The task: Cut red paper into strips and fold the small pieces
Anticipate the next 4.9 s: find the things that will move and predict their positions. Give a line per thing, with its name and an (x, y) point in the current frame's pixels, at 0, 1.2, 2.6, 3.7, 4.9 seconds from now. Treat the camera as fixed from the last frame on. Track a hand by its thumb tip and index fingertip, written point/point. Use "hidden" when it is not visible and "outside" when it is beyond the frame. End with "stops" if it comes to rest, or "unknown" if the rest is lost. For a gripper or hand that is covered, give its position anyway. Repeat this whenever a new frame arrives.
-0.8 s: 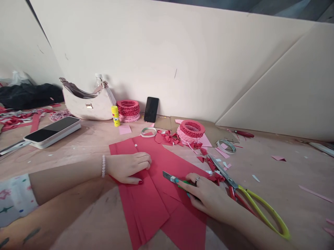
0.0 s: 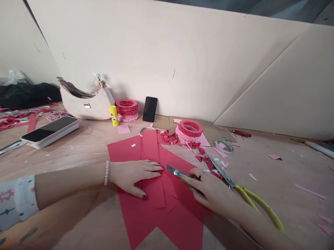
green utility knife: (181, 175) hidden (174, 193) (170, 180) (170, 181)
second red paper strip: (148, 187) (148, 201) (148, 201) (148, 201) hidden
left hand: (145, 201)/(163, 176) (157, 170)/(159, 177) (154, 189)/(164, 164) (154, 190)/(162, 163) unknown

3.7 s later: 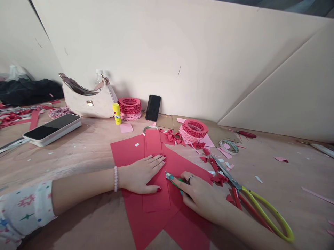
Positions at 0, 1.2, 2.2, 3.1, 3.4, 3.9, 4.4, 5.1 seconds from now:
green utility knife: (176, 181) (176, 182) (177, 189) (177, 192) (177, 188) (176, 183) (174, 181) (174, 185)
long red paper strip: (156, 172) hidden (152, 195) (152, 212) stops
right hand: (189, 191)/(172, 180) (189, 193)/(171, 180) (190, 202)/(172, 185) (188, 206)/(171, 189) (191, 203)/(172, 186) (188, 195)/(171, 181) (187, 193)/(172, 179) (182, 195)/(171, 183)

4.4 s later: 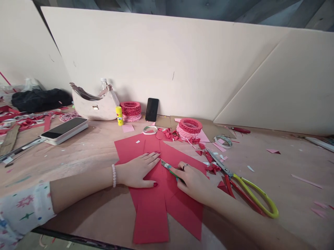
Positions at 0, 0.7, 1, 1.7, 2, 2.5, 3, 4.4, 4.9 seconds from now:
green utility knife: (171, 169) (171, 180) (168, 182) (175, 177) (175, 184) (174, 191) (172, 182) (168, 168) (167, 165)
long red paper strip: (152, 193) (151, 194) (154, 193) (150, 191) (147, 186) (148, 192) (151, 189) stops
second red paper strip: hidden hidden hidden hidden (146, 221) (138, 211) stops
right hand: (182, 178)/(169, 168) (178, 180)/(169, 171) (172, 176)/(165, 168) (179, 173)/(169, 160) (182, 178)/(168, 166) (180, 182)/(165, 174) (176, 178)/(168, 174) (171, 164)/(164, 157) (171, 162)/(163, 154)

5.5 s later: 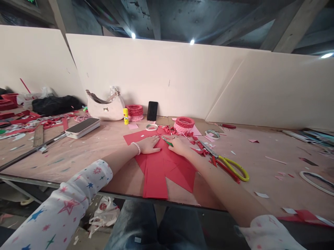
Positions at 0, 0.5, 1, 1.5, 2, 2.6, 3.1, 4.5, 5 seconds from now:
green utility knife: (168, 142) (180, 141) (196, 148) stops
long red paper strip: (156, 167) (163, 164) (159, 151) (167, 157) (168, 166) (166, 164) (164, 163) (148, 169) (149, 173)
second red paper strip: (159, 183) (176, 182) (179, 175) stops
large red paper sheet: (172, 162) (160, 156) (154, 157) (156, 160) stops
left hand: (162, 149)/(161, 138) (158, 147)/(150, 141) (142, 141)/(142, 139) (148, 131)/(150, 132) (158, 142)/(157, 144) (161, 140)/(155, 145) (158, 133)/(162, 142) (163, 144)/(156, 148) (164, 149)/(158, 153)
right hand: (170, 146)/(165, 142) (184, 142)/(178, 136) (171, 152)/(170, 144) (170, 152)/(169, 150) (167, 144)/(163, 142) (171, 135)/(164, 134) (171, 142)/(161, 139) (168, 139)/(164, 135) (168, 141)/(165, 142)

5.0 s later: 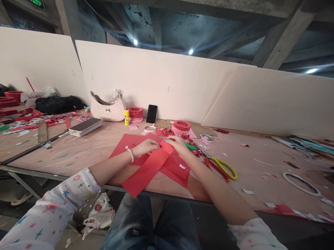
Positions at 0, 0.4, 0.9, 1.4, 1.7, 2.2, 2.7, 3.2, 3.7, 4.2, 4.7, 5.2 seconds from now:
green utility knife: (190, 147) (190, 147) (190, 147) (190, 147) (190, 147) (190, 147) (177, 137) (174, 159) (170, 165) (170, 164) stops
long red paper strip: (148, 169) (148, 172) (146, 172) (146, 172) (145, 173) (142, 170) (136, 169) (136, 158) stops
second red paper strip: (174, 166) (174, 166) (174, 166) (174, 166) (174, 166) (174, 166) (171, 162) (167, 169) stops
left hand: (163, 147)/(157, 151) (163, 149)/(157, 152) (162, 150)/(155, 152) (162, 150)/(156, 153) (162, 149)/(155, 152) (156, 149)/(150, 152) (156, 155)/(162, 149) (151, 153)/(162, 151) (157, 153)/(164, 152) (158, 155)/(165, 154) (159, 150)/(165, 150) (158, 153)/(165, 152)
right hand: (166, 140)/(164, 141) (166, 140)/(168, 144) (167, 141)/(166, 142) (167, 141)/(166, 142) (167, 143)/(166, 144) (173, 142)/(170, 141) (179, 139)/(173, 132) (180, 162)/(169, 158) (176, 168)/(167, 165) (175, 168)/(166, 164) stops

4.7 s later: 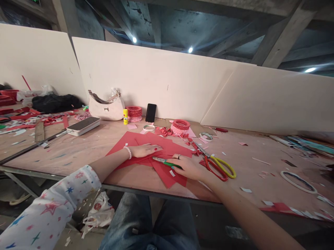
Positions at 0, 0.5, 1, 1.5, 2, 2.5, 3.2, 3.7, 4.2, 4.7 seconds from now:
green utility knife: (168, 163) (168, 162) (172, 160) (171, 163) (172, 160) (172, 159) (175, 162) (176, 160) (176, 160) (174, 158)
long red paper strip: (135, 160) (135, 159) (135, 157) (135, 154) stops
right hand: (175, 167)/(165, 163) (175, 165)/(166, 161) (178, 163)/(169, 159) (178, 164)/(168, 162) (178, 162)/(168, 158) (177, 160)/(168, 156) (182, 164)/(172, 160) (182, 162)/(172, 159) (183, 163)/(173, 159) (179, 160)/(169, 156)

